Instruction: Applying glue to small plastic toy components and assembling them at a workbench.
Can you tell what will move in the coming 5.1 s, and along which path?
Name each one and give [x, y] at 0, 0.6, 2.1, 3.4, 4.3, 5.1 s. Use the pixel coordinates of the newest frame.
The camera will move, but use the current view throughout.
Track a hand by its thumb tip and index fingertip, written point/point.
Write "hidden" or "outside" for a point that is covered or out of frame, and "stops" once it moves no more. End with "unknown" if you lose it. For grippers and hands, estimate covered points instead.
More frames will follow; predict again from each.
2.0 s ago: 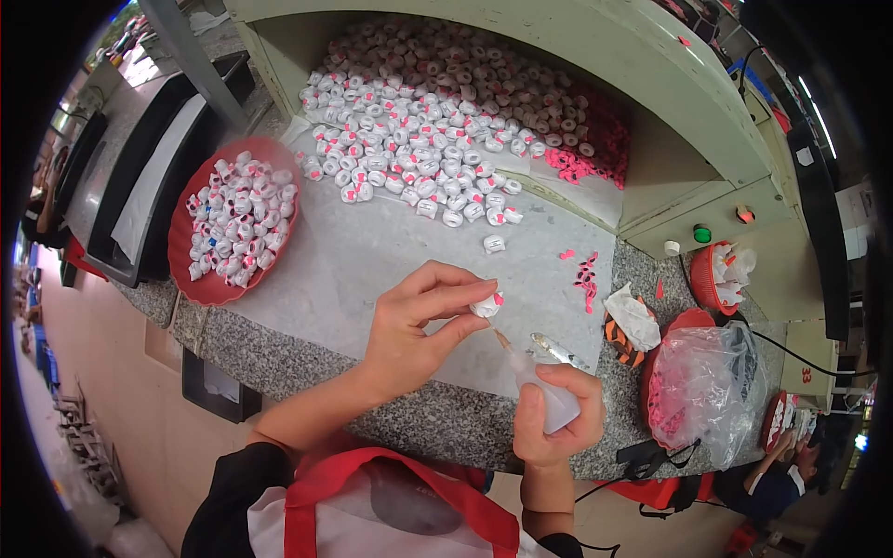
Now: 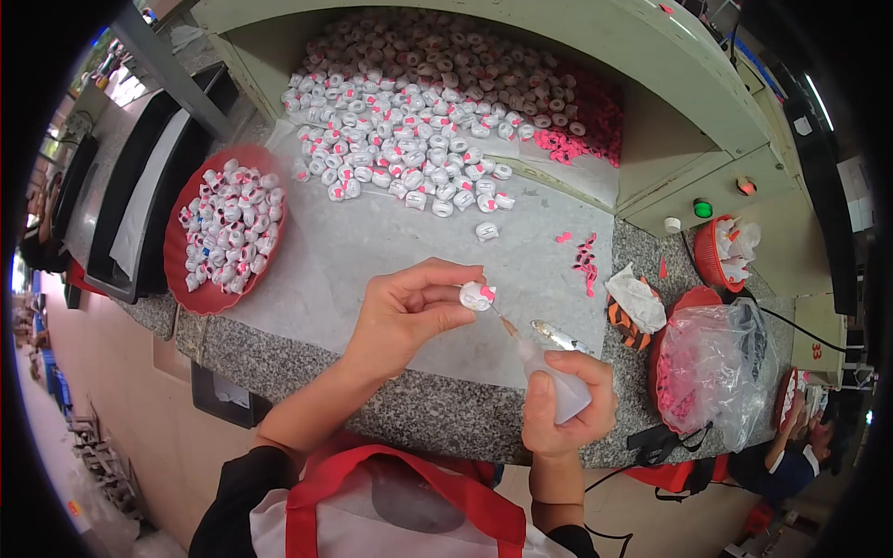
translucent glue bottle: [555, 382] [578, 236] [543, 336] [543, 324] [534, 300] [565, 356]
white toy head with pink bow: [477, 296] [481, 294] [492, 310] [495, 306] hidden hidden
left hand: [468, 318]/[476, 274] [474, 313]/[483, 273] [480, 319]/[495, 290] [480, 309]/[485, 295] [422, 207]/[424, 187] [467, 308]/[477, 282]
right hand: [536, 372]/[557, 354] [570, 243]/[585, 239] [496, 326]/[508, 302] [494, 315]/[508, 302] [499, 285]/[505, 283] [560, 351]/[563, 343]

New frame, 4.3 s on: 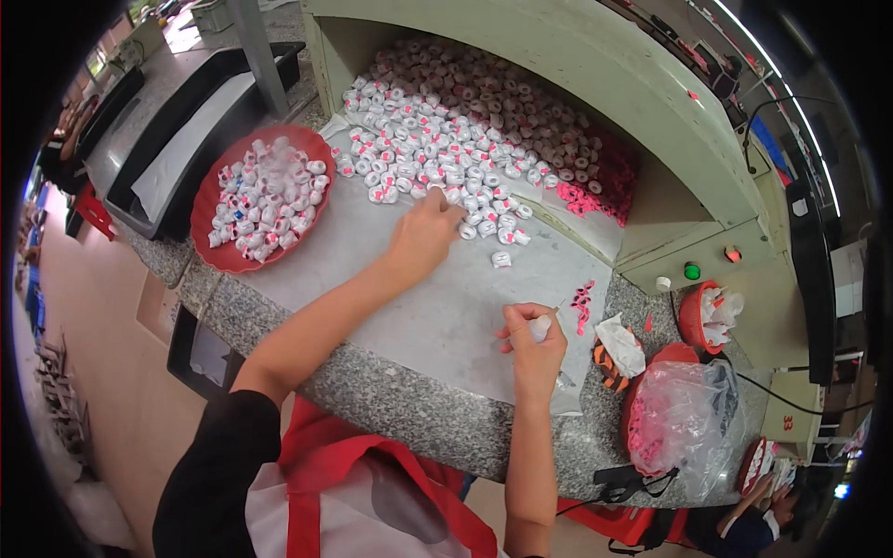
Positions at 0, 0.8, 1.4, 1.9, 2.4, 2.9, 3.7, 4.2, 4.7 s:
translucent glue bottle: [539, 328] [554, 387] [534, 378] [529, 379] [526, 381] [526, 382] [533, 384] [536, 383] [597, 377]
left hand: [455, 228]/[462, 212] [483, 319]/[495, 300] [481, 312]/[488, 275] [479, 314]/[486, 279] [475, 312]/[485, 283] [478, 317]/[486, 283] [476, 316]/[482, 283] [476, 320]/[485, 287] [470, 314]/[479, 281]
right hand: [512, 309]/[516, 309] [551, 382]/[555, 375] [521, 369]/[549, 348] [513, 365]/[536, 350] [508, 369]/[529, 356] [507, 369]/[528, 354] [517, 371]/[537, 355] [522, 371]/[532, 360] [580, 370]/[583, 360]

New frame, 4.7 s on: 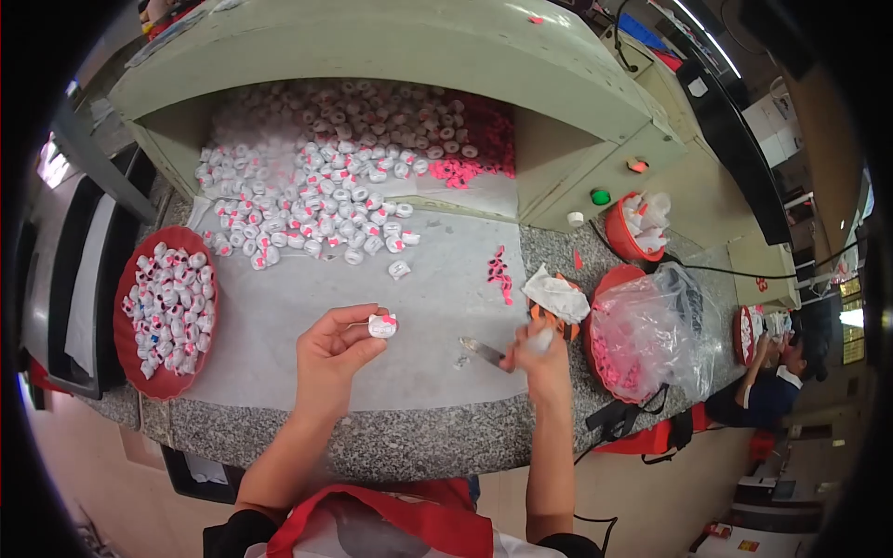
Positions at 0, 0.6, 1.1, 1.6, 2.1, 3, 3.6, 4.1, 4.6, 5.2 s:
translucent glue bottle: [540, 340] [527, 306] [481, 347] [481, 351] [469, 355] [473, 353] [453, 338] [463, 330] [482, 391] [471, 392]
white toy head with pink bow: [382, 325] [395, 324] [394, 321] [403, 331] [411, 340] [416, 351] hidden hidden hidden hidden
white toy head with pink bow: hidden hidden hidden hidden hidden hidden hidden [311, 281] [396, 327] [395, 331]
small pink toy sunglasses: hidden [506, 301] [433, 333] [417, 347] [415, 349] hidden hidden hidden hidden hidden
left hand: [380, 344]/[375, 308] [393, 342]/[389, 309] [391, 339]/[386, 307] [399, 346]/[399, 316] [402, 357]/[406, 327] [405, 366]/[404, 333] [189, 311]/[181, 292] [312, 292]/[312, 263] [393, 346]/[390, 309] [392, 349]/[389, 311]
right hand: [519, 342]/[519, 329] [514, 301]/[519, 295] [441, 342]/[433, 328] [432, 352]/[435, 343] [427, 346]/[435, 334] [424, 360]/[429, 337] [414, 335]/[421, 321] [446, 337]/[465, 308] [469, 394]/[485, 366] [448, 385]/[464, 366]

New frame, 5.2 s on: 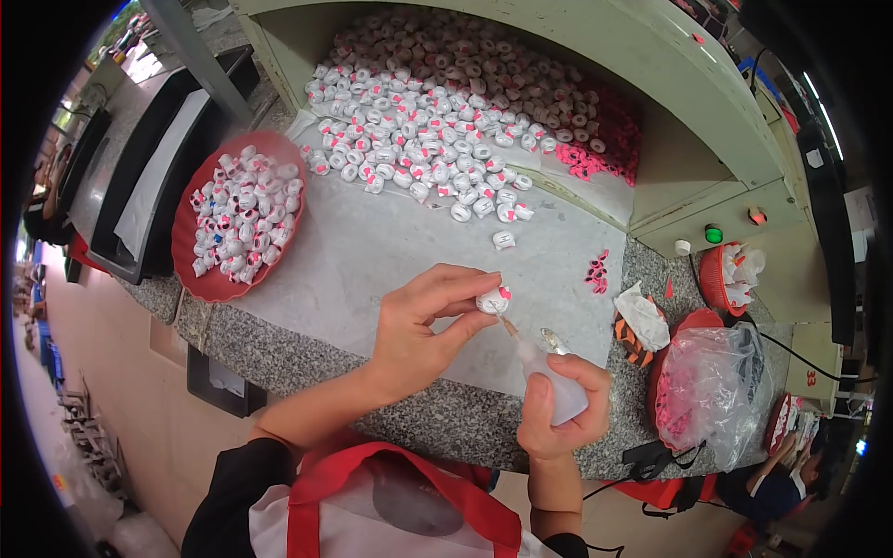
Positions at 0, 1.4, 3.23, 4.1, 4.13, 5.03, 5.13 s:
translucent glue bottle: [554, 386] [562, 395] [560, 344] [543, 318] [545, 320] [534, 313] [548, 316]
white toy head with pink bow: [493, 300] [490, 299] [508, 315] [496, 295] [497, 294] [466, 278] [327, 210]
small pink toy sunglasses: hidden hidden [511, 327] [500, 295] [499, 298] hidden hidden
left hand: [483, 318]/[494, 278] [481, 322]/[490, 277] [497, 329]/[512, 298] [489, 298]/[500, 276] [486, 296]/[497, 275] [441, 282]/[443, 260] [336, 229]/[331, 208]
right hand: [532, 372]/[557, 358] [543, 379]/[568, 365] [510, 335]/[525, 313] [506, 313]/[514, 300] [507, 312]/[515, 298] [497, 302]/[504, 292] [507, 302]/[515, 288]

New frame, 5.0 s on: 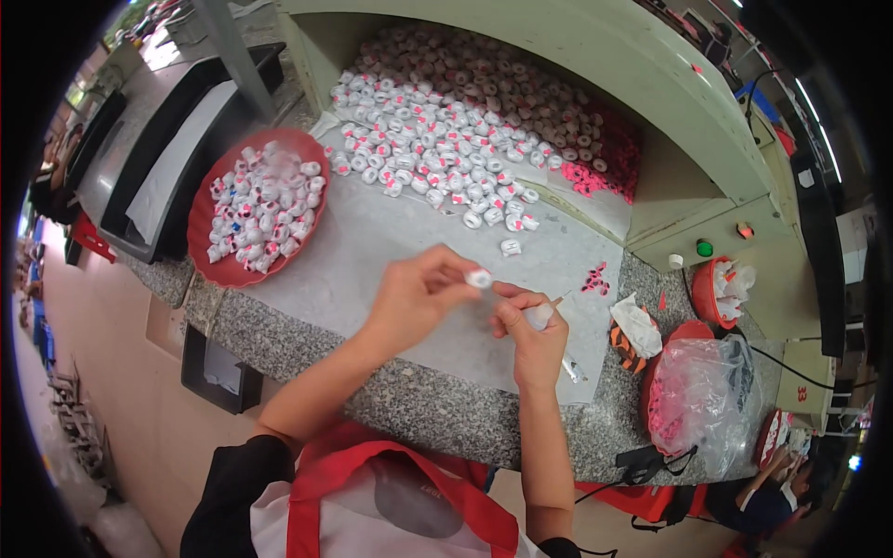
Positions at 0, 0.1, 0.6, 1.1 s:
translucent glue bottle: [539, 315] [551, 319] [557, 322] [576, 374]
white toy head with pink bow: [479, 279] [352, 207] hidden hidden
white toy head with pink bow: hidden hidden [452, 209] [509, 297]
left hand: [455, 281]/[458, 261] [359, 225]/[356, 205] [453, 215]/[451, 201] [501, 320]/[512, 273]
right hand: [505, 303]/[512, 294] [514, 303]/[522, 292] [535, 317]/[560, 292] [562, 373]/[583, 349]

